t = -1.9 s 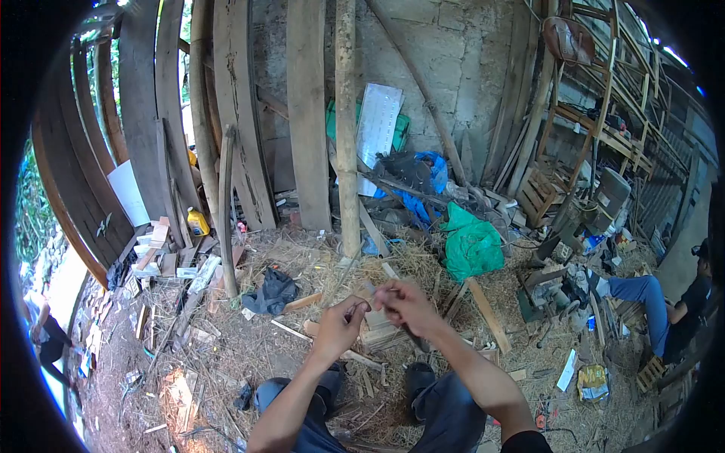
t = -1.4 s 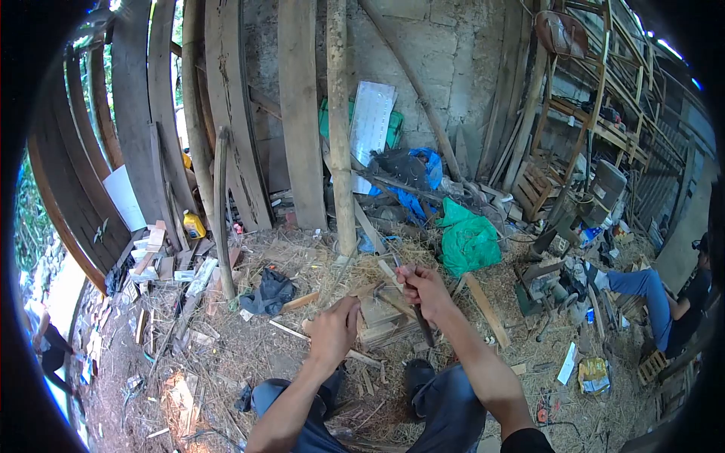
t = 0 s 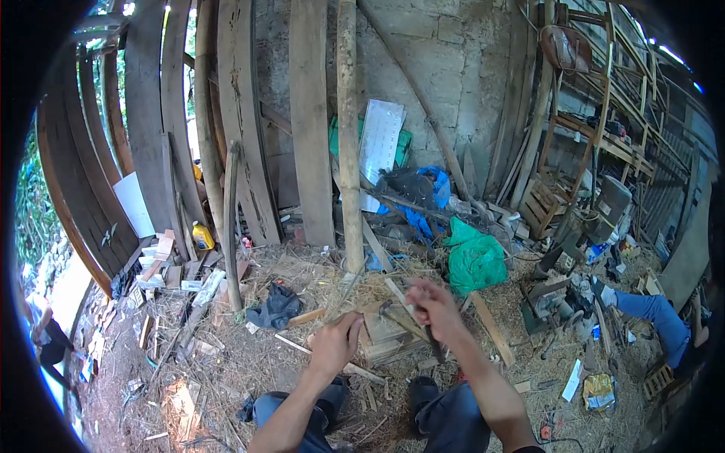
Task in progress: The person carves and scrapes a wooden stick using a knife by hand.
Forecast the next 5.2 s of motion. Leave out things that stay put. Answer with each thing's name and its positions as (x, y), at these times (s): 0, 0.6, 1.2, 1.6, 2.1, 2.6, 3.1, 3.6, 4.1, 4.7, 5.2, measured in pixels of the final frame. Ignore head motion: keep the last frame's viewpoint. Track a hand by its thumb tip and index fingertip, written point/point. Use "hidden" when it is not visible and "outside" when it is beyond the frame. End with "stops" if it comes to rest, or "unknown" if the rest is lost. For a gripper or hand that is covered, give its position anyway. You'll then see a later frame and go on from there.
dark-handled knife: (426, 323) (434, 321) (410, 323) (417, 324) (445, 315) (422, 316) (413, 324) (414, 319) (425, 314) (427, 321) (437, 313)
left hand: (360, 322)/(358, 319) (367, 328)/(366, 325) (355, 320)/(355, 318) (358, 324)/(358, 321) (342, 321)/(341, 319) (370, 322)/(368, 320) (369, 324)/(369, 322) (372, 325)/(370, 324) (363, 327)/(362, 325) (362, 329)/(360, 329) (356, 329)/(354, 329)
right hand: (415, 289)/(409, 289) (422, 283)/(419, 288) (402, 294)/(396, 284) (407, 292)/(399, 294) (444, 278)/(438, 278) (411, 287)/(404, 292) (400, 298)/(394, 304) (402, 294)/(396, 302) (415, 286)/(407, 290) (416, 286)/(408, 290) (433, 278)/(426, 280)

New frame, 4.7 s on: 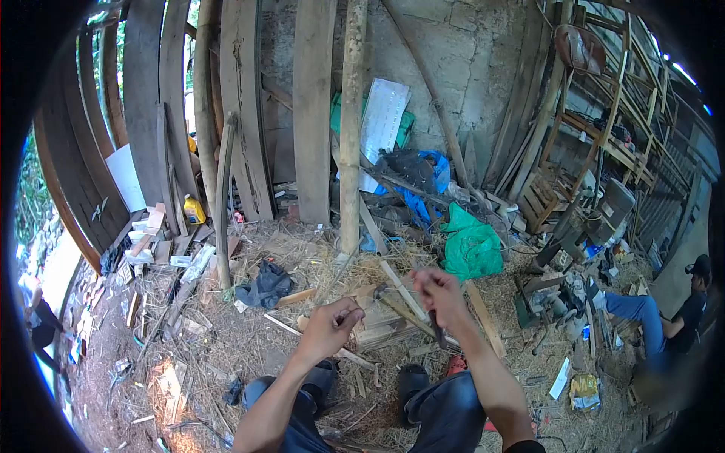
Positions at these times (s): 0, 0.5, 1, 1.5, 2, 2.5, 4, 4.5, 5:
dark-handled knife: (431, 310) (440, 301) (406, 311) (416, 312) (429, 307) (455, 298) (391, 293) (414, 298) (433, 303)
thin wooden stick: (366, 310) (361, 310) (368, 302) (372, 303) (376, 313) (351, 310) (343, 281) (291, 265) (380, 314)
left hand: (361, 316)/(359, 316) (355, 315)/(353, 315) (364, 306)/(362, 305) (366, 310)/(363, 308) (372, 317)/(373, 318) (348, 313)/(350, 315) (345, 287)/(351, 286) (287, 262)/(293, 260) (376, 318)/(378, 320)
right hand: (421, 272)/(411, 276) (437, 264)/(430, 266) (397, 283)/(390, 274) (400, 284)/(397, 288) (418, 276)/(414, 281) (454, 267)/(449, 263) (376, 305)/(379, 302) (401, 305)/(401, 302) (430, 265)/(425, 270)

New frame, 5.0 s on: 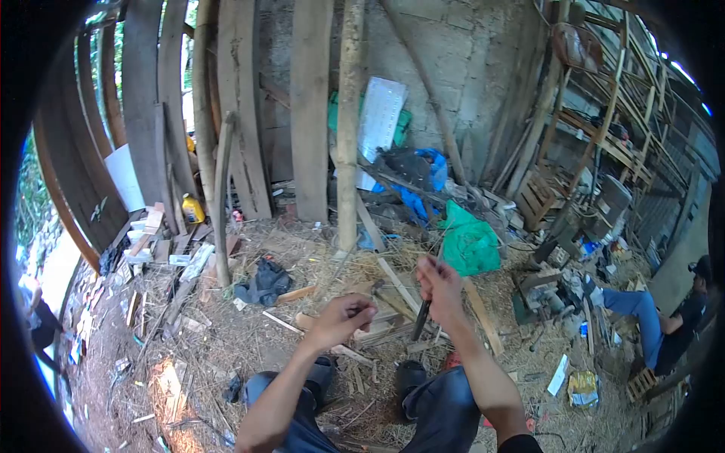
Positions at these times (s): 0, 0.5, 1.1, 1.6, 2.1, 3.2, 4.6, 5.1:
dark-handled knife: (428, 298) (401, 311) (420, 311) (415, 307) (430, 300) (448, 294) (424, 301) (404, 307)
thin wooden stick: (376, 308) (371, 299) (371, 302) (376, 301) (357, 300) (352, 301) (349, 300) (360, 300)
left hand: (373, 312)/(375, 314) (367, 305)/(367, 304) (366, 315)/(364, 311) (366, 314)/(365, 312) (352, 307)/(351, 303) (345, 310)/(345, 306) (343, 308)/(343, 304) (355, 307)/(354, 304)
right hand: (425, 260)/(421, 265) (392, 288)/(378, 285) (409, 277)/(404, 283) (404, 279)/(401, 287) (427, 263)/(420, 267) (443, 256)/(438, 261) (417, 260)/(413, 266) (395, 276)/(390, 282)

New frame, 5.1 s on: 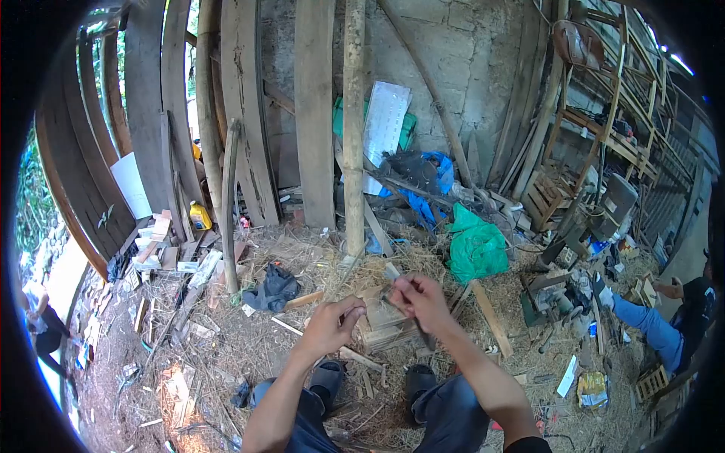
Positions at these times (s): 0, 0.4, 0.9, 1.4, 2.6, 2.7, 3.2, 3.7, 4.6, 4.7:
dark-handled knife: (412, 311) (415, 314) (409, 317) (424, 308) (470, 294) (452, 300) (439, 299) (403, 310) (420, 319) (429, 312)
thin wooden stick: (368, 306) (367, 306) (363, 304) (362, 302) (332, 302) (335, 300) (350, 317) (385, 310) stops
left hand: (362, 313)/(362, 309) (358, 312)/(357, 308) (354, 309)/(355, 305) (354, 312)/(352, 308) (326, 309)/(325, 306) (327, 306)/(327, 304) (346, 320)/(345, 318) (379, 318)/(381, 313) (377, 310)/(383, 315) (381, 311)/(387, 316)
right hand: (403, 281)/(398, 287) (409, 283)/(406, 286) (399, 283)/(396, 289) (414, 274)/(408, 278) (477, 254)/(471, 253) (452, 263)/(445, 256) (439, 265)/(431, 267) (398, 298)/(394, 303) (407, 282)/(401, 286) (418, 277)/(411, 282)

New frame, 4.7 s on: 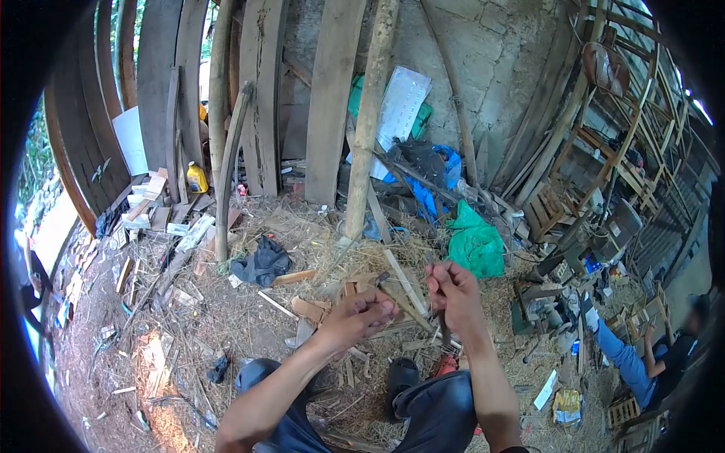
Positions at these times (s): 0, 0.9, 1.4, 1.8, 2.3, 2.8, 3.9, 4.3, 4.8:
dark-handled knife: (441, 308) (445, 302) (419, 313) (420, 315) (463, 289) (437, 304) (422, 317) (423, 318) (413, 315)
thin wooden stick: (394, 306) (381, 300) (395, 302) (391, 307) (400, 315) (396, 303) (392, 295) stops
left hand: (392, 302)/(397, 308) (377, 297)/(380, 306) (395, 304)/(398, 313) (390, 303)/(395, 314) (402, 314)/(403, 325) (389, 303)/(392, 309) (388, 305)/(387, 299) (379, 300)/(377, 296) (382, 304)/(383, 298)
right hand: (434, 269)/(425, 273) (451, 263)/(442, 256) (413, 284)/(406, 288) (412, 282)/(404, 287) (476, 252)/(468, 257) (438, 283)/(429, 272) (415, 287)/(406, 287) (418, 283)/(412, 278) (405, 287)/(397, 288)

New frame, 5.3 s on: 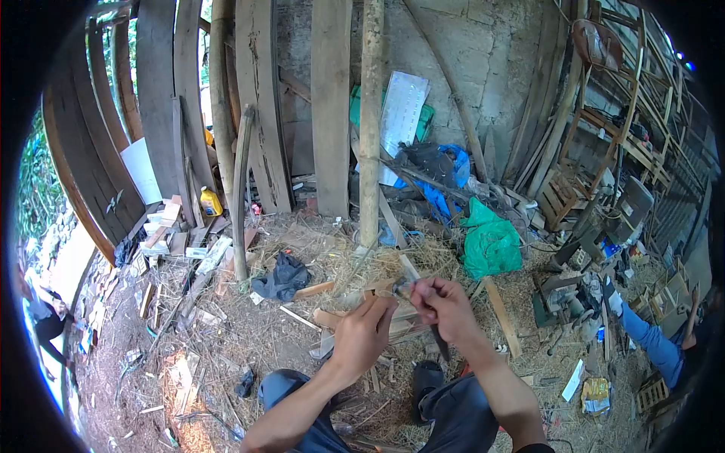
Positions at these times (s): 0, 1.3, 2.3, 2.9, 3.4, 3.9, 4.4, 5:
dark-handled knife: (431, 319) (453, 299) (484, 283) (437, 311) (475, 295) (454, 302) (469, 301) (457, 294)
thin wooden stick: (397, 300) (388, 302) (395, 309) (402, 304) (396, 301) (409, 293) (376, 292) (384, 300)
left hand: (391, 310)/(391, 306) (386, 309)/(385, 306) (392, 312)/(393, 311) (393, 308)/(394, 305) (393, 307)/(392, 309) (403, 299)/(401, 298) (373, 292)/(375, 296) (382, 305)/(379, 305)
right hand: (421, 286)/(414, 291) (461, 263)/(452, 265) (494, 249)/(484, 249) (428, 277)/(421, 284) (485, 259)/(476, 255) (452, 259)/(443, 262) (470, 265)/(463, 263) (465, 257)/(455, 258)

